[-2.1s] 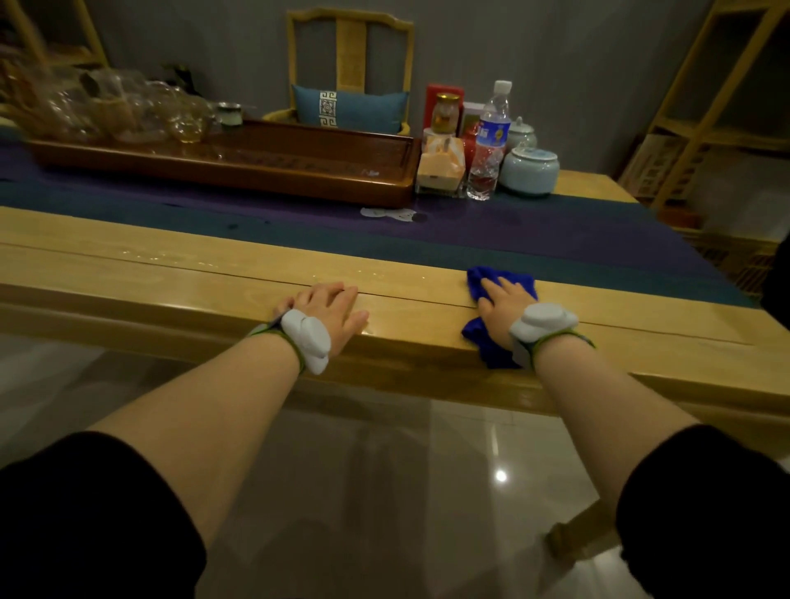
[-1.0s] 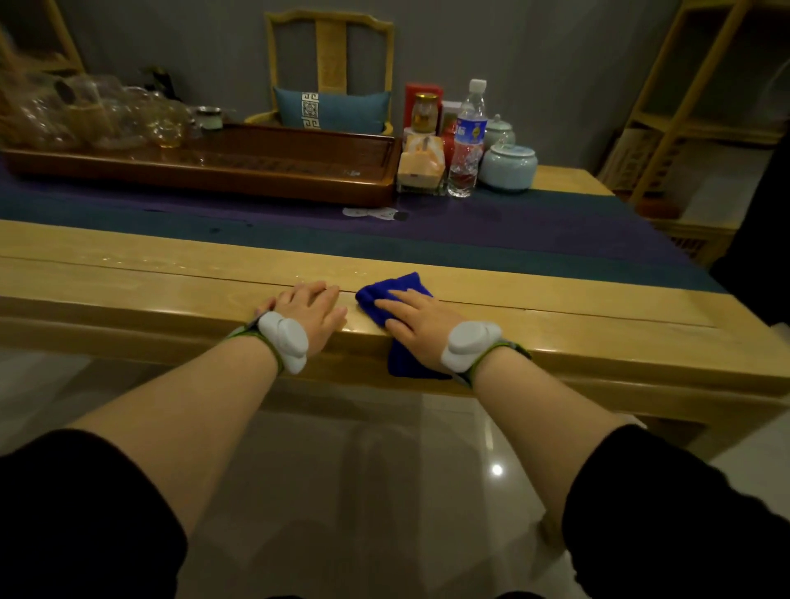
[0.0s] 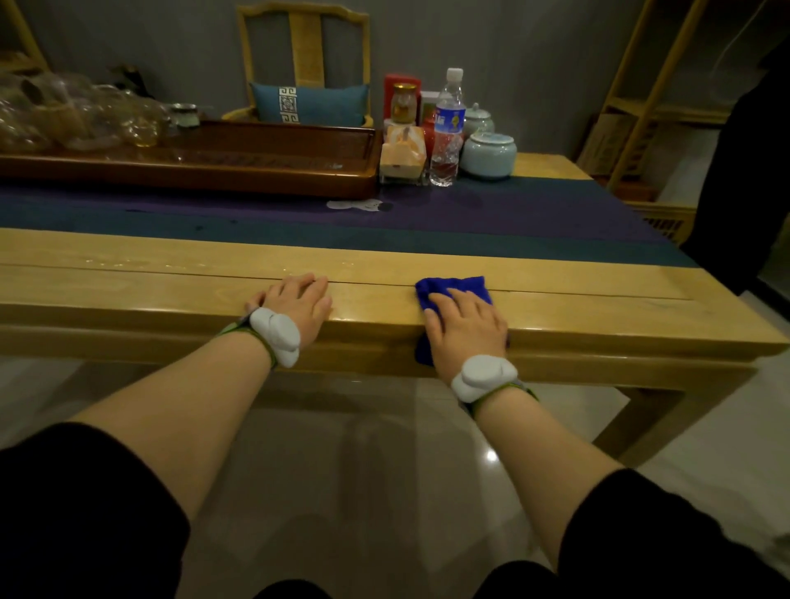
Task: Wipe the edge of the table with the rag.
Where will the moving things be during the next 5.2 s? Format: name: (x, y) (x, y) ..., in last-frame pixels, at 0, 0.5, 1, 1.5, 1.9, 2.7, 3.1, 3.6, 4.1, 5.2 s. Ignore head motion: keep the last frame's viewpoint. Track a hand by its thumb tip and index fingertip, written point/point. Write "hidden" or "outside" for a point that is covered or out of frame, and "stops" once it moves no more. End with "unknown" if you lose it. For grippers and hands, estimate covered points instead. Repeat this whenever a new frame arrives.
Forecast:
blue rag: (451, 312) (434, 327) (388, 321) (421, 348) (441, 361) (417, 336) (404, 323) (364, 312) (389, 311) (450, 320)
left hand: (324, 295)/(323, 270) (318, 307)/(317, 278) (301, 332)/(305, 292) (302, 333)/(305, 292) (302, 333)/(305, 291) (300, 327)/(306, 292) (300, 325)/(307, 295) (300, 322)/(306, 293) (300, 322)/(306, 292) (302, 331)/(306, 289)
right hand: (427, 309)/(432, 291) (434, 357)/(419, 308) (413, 368)/(360, 333) (435, 385)/(399, 358) (465, 391)/(424, 372) (458, 379)/(405, 347) (409, 339)/(390, 296) (342, 315)/(342, 286) (366, 312)/(373, 285) (447, 356)/(436, 294)

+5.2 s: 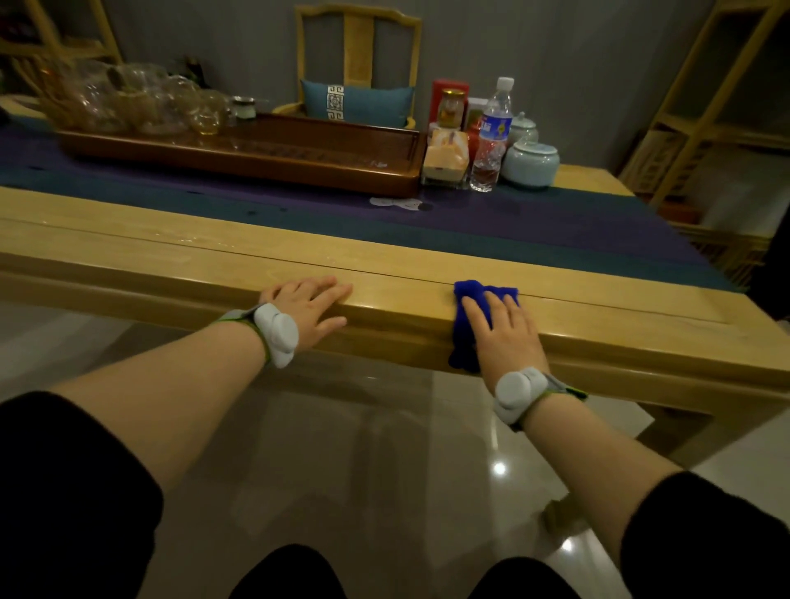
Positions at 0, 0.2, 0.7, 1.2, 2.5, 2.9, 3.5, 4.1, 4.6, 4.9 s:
blue rag: (481, 319) (456, 314) (461, 308) (426, 291) (356, 299) (407, 317) (412, 322) (390, 324) (356, 319) (396, 314)
left hand: (342, 315)/(348, 277) (335, 303)/(332, 263) (315, 288)/(309, 260) (316, 285)/(309, 258) (303, 281)/(307, 259) stops
right hand: (476, 353)/(471, 293) (444, 341)/(441, 286) (450, 295)/(447, 274) (410, 282)/(409, 260) (340, 300)/(334, 278) (435, 365)/(381, 312) (456, 362)/(400, 330) (422, 351)/(375, 326) (381, 348)/(345, 322) (402, 345)/(380, 288)

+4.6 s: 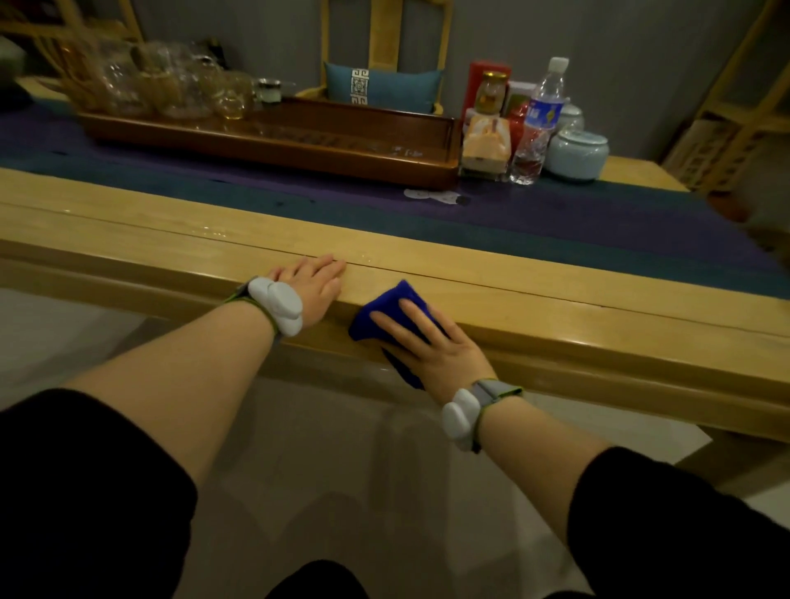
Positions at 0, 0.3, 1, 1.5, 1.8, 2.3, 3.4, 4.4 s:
blue rag: (395, 325) (440, 322) (487, 302) (506, 300) (424, 300) (424, 287) (447, 274) (425, 269)
left hand: (333, 279)/(341, 257) (332, 282)/(341, 256) (332, 280)/(340, 255) (335, 278)/(342, 254) (334, 278)/(342, 254) (337, 284)/(341, 257) (339, 308)/(345, 275) (257, 273)/(288, 234)
right hand: (421, 357)/(383, 328) (445, 354)/(424, 293) (466, 285)/(474, 264) (495, 285)/(499, 261) (407, 289)/(403, 262) (396, 293)/(396, 260) (421, 285)/(421, 251) (412, 268)/(420, 242)

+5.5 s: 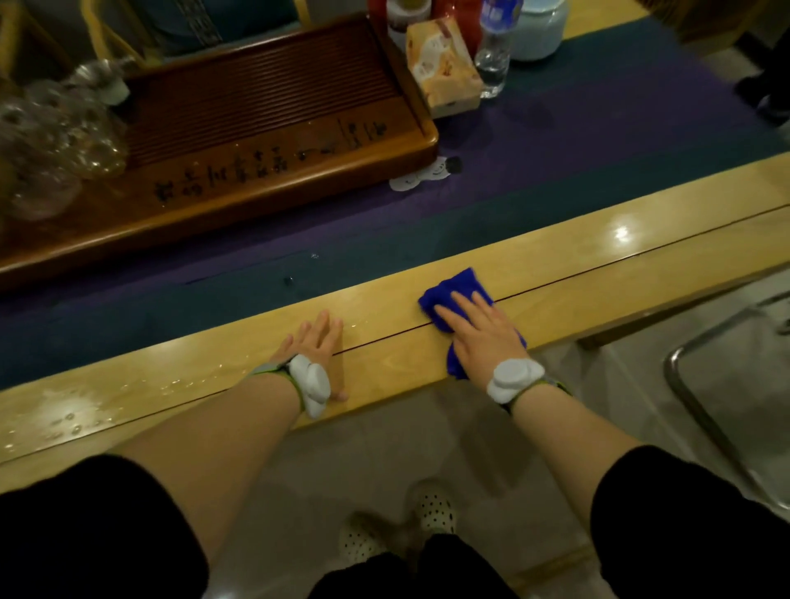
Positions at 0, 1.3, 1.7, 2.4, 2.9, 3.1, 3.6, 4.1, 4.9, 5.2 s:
blue rag: (464, 319) (470, 365) (429, 386) (428, 394) (464, 378) (418, 399) (416, 394) (486, 369) (439, 386) (473, 361)
left hand: (348, 393)/(337, 314) (357, 374)/(346, 309) (356, 373)/(346, 310) (352, 365)/(342, 316) stops
right hand: (459, 332)/(440, 298) (450, 355)/(499, 345) (417, 371)/(467, 371) (425, 379)/(469, 378) (458, 372)/(482, 350) (409, 384)/(449, 372) (406, 388)/(434, 366) (486, 369)/(502, 348) (419, 389)/(444, 364) (454, 355)/(455, 322)

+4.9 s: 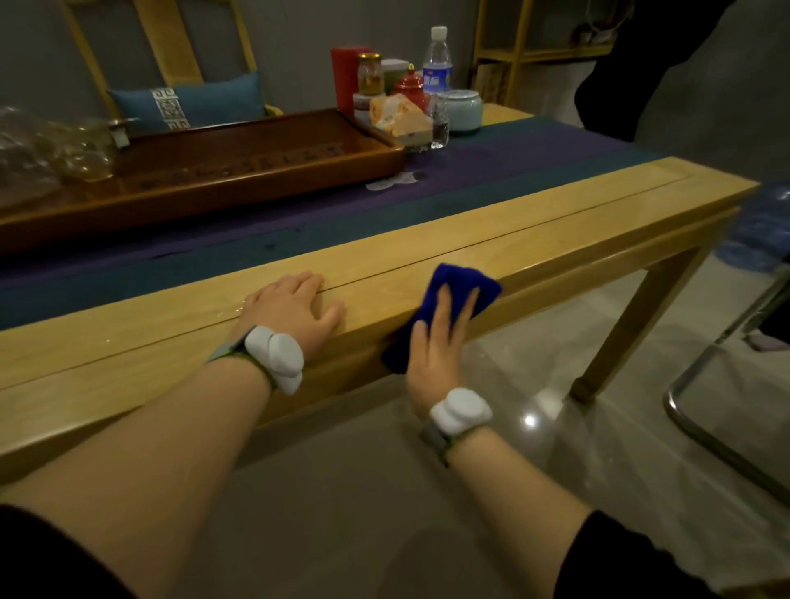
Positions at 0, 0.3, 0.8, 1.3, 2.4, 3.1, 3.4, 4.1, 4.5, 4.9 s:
blue rag: (442, 310) (473, 285) (386, 316) (354, 325) (304, 301) (280, 310) (371, 287) (383, 308) (326, 340) (307, 371)
left hand: (338, 299)/(319, 271) (338, 300)/(319, 270) (310, 295)/(305, 273) (205, 324)/(202, 299) (206, 325)/(201, 298) (199, 325)/(194, 305) (199, 325)/(195, 307) stops
right hand: (421, 320)/(444, 281) (452, 271)/(446, 253) (363, 312)/(360, 285) (320, 332)/(320, 296) (274, 289)/(268, 264) (252, 301)/(235, 284) (347, 274)/(344, 253) (353, 294)/(359, 284) (302, 348)/(325, 300) (289, 360)/(346, 342)

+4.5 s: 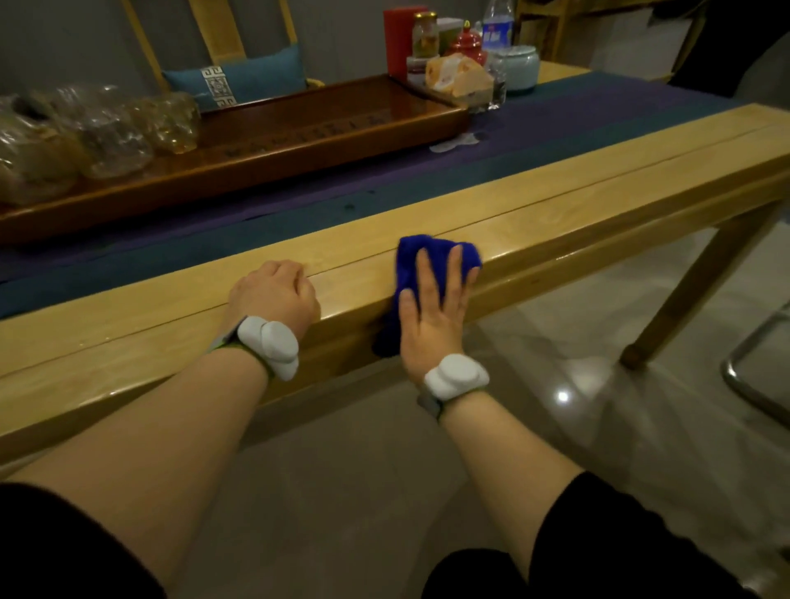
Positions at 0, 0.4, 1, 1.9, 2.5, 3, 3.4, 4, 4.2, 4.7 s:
blue rag: (426, 284) (406, 314) (388, 338) (453, 314) (455, 313) (441, 300) (394, 312) (403, 289) (434, 273) (401, 285)
left hand: (301, 273)/(297, 265) (304, 272)/(298, 265) (304, 271)/(299, 264) (305, 272)/(299, 265) (303, 272)/(298, 266) (302, 272)/(299, 265) (304, 271)/(300, 264) (304, 273)/(301, 267) (303, 273)/(301, 266) (279, 276)/(276, 260)
right hand: (405, 292)/(426, 247) (389, 305)/(442, 287) (383, 321)/(424, 303) (446, 298)/(485, 288) (442, 297)/(485, 287) (425, 291)/(471, 268) (368, 324)/(400, 279) (373, 305)/(378, 271) (402, 258)/(406, 239) (380, 269)/(377, 250)

